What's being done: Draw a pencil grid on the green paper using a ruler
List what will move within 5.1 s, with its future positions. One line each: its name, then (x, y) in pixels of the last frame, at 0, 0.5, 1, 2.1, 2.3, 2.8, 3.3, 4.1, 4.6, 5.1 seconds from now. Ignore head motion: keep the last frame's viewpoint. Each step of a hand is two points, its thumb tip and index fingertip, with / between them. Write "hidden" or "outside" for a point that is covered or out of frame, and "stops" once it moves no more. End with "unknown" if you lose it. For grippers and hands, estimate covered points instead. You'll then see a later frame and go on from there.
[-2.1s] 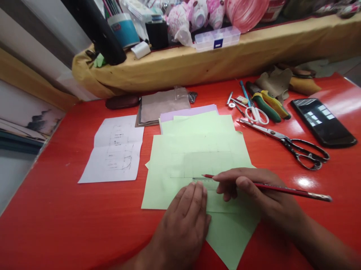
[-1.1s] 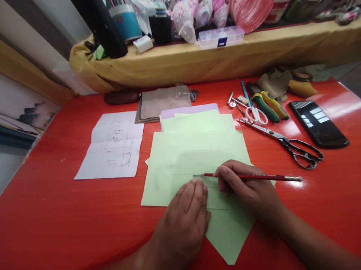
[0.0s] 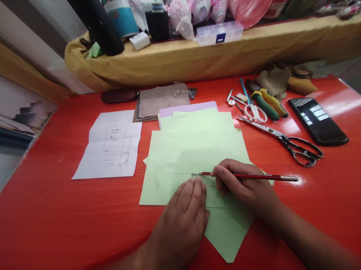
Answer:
red pencil: (248, 176) (249, 175) (249, 176) (249, 175) (249, 176) (248, 176) (249, 176) (282, 170) (286, 171) (276, 176)
clear plastic ruler: (219, 181) (218, 180) (219, 180) (219, 179) (219, 180) (218, 180) (219, 180) (229, 187) (210, 225) (210, 225)
left hand: (207, 208)/(206, 187) (207, 208)/(206, 187) (207, 208)/(206, 187) (206, 209)/(207, 187) (206, 209)/(206, 187) (206, 208)/(206, 187) (207, 208)/(206, 187) (206, 208)/(206, 188) (202, 197)/(192, 166) (191, 199)/(192, 166)
right hand: (216, 167)/(218, 184) (217, 165)/(217, 181) (215, 167)/(218, 183) (217, 166)/(217, 182) (217, 166)/(218, 183) (216, 167)/(218, 183) (217, 167)/(220, 185) (248, 153)/(236, 165) (252, 153)/(240, 155) (244, 163)/(234, 159)

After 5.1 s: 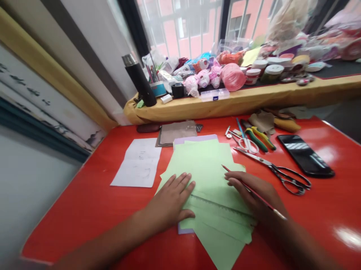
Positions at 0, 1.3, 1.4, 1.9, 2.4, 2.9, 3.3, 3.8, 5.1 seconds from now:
red pencil: (252, 191) (248, 196) (248, 195) (247, 199) (249, 196) (248, 190) (240, 189) (242, 191) (253, 189)
clear plastic ruler: (217, 210) (217, 210) (217, 210) (217, 210) (197, 202) (197, 205) (193, 202) (189, 198) (200, 208)
green paper with pencil grid: (204, 187) (212, 192) (212, 192) (212, 191) (207, 184) stops
left hand: (194, 212)/(196, 183) (195, 217)/(193, 176) (193, 214)/(193, 174) (188, 204)/(194, 172) (191, 203)/(198, 201) (196, 213)/(203, 202) (190, 206)/(198, 195) (184, 193)/(193, 186) (181, 190)/(187, 191)
right hand: (229, 180)/(225, 178) (224, 184)/(221, 182) (224, 184)/(221, 183) (224, 185)/(218, 185) (228, 182)/(221, 181) (229, 177)/(224, 177) (226, 181)/(220, 175) (227, 182)/(221, 177) (234, 177)/(229, 177)

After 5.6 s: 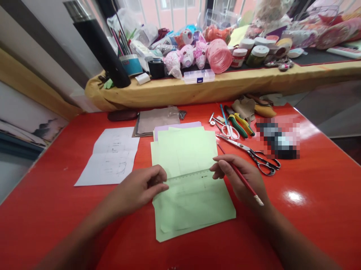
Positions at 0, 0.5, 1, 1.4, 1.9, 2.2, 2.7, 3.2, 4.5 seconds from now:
red pencil: (239, 173) (236, 163) (248, 156) (235, 162) (231, 164) (237, 164) (231, 166) (230, 165) (233, 162)
clear plastic ruler: (189, 180) (196, 175) (198, 164) (193, 175) (190, 173) (193, 179) (193, 183) (195, 185) (194, 180)
left hand: (166, 184)/(159, 187) (173, 185)/(172, 181) (154, 179)/(159, 176) (178, 204)/(185, 188) (183, 199)/(187, 184) (182, 196)/(186, 181) (181, 192)/(182, 186) (180, 193)/(179, 189) (183, 191)/(174, 197)
right hand: (219, 162)/(214, 162) (215, 157)/(215, 159) (228, 148)/(229, 150) (218, 155)/(218, 156) (214, 160)/(214, 162) (223, 158)/(220, 159) (222, 161)/(215, 154) stops

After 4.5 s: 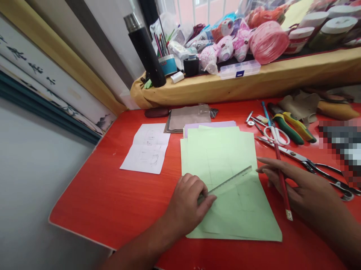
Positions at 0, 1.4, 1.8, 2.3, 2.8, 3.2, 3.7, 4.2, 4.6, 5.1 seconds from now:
red pencil: (280, 172) (337, 174) (348, 183) (344, 186) (340, 185) (337, 185) (333, 184) (322, 183) (318, 185) (309, 187)
clear plastic ruler: (225, 184) (182, 152) (182, 152) (184, 151) (192, 151) (198, 152) (222, 177) (231, 194) (236, 207) (234, 202)
left hand: (214, 193)/(203, 198) (185, 164)/(183, 175) (185, 163)/(183, 175) (185, 163)/(183, 175) (191, 168)/(187, 177) (194, 170)/(190, 179) (210, 190)/(204, 196) (216, 198)/(207, 202) (220, 205)/(212, 209) (215, 200)/(218, 199)
right hand: (264, 171)/(256, 161) (305, 155)/(293, 155) (309, 153)/(293, 157) (303, 156)/(290, 159) (301, 156)/(287, 160) (300, 158)/(286, 160) (297, 159)/(283, 162) (291, 160)/(279, 163) (286, 163)/(275, 166) (277, 167)/(268, 169)

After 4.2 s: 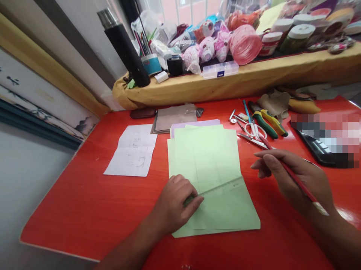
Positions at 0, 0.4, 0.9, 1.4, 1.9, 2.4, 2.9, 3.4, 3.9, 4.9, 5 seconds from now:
red pencil: (289, 173) (286, 174) (280, 177) (272, 175) (258, 176) (254, 171) (255, 171) (249, 173) (248, 174) stops
clear plastic ruler: (215, 190) (220, 202) (217, 197) (215, 190) (211, 177) (212, 173) (212, 172) (216, 175) (215, 174) stops
left hand: (201, 196)/(193, 200) (205, 202)/(198, 206) (200, 198)/(203, 197) (209, 217)/(215, 203) (205, 198)/(215, 186) (207, 197)/(215, 183) (209, 198)/(211, 180) (209, 205)/(210, 187) (208, 203)/(205, 182) (206, 202)/(202, 180) (206, 202)/(202, 180)
right hand: (264, 153)/(256, 157) (261, 157)/(253, 160) (254, 161)/(247, 163) (250, 161)/(244, 164) (238, 170)/(235, 163) (238, 171)/(233, 160) (239, 169)/(234, 160) (235, 174)/(230, 163) (233, 173)/(229, 164) stops

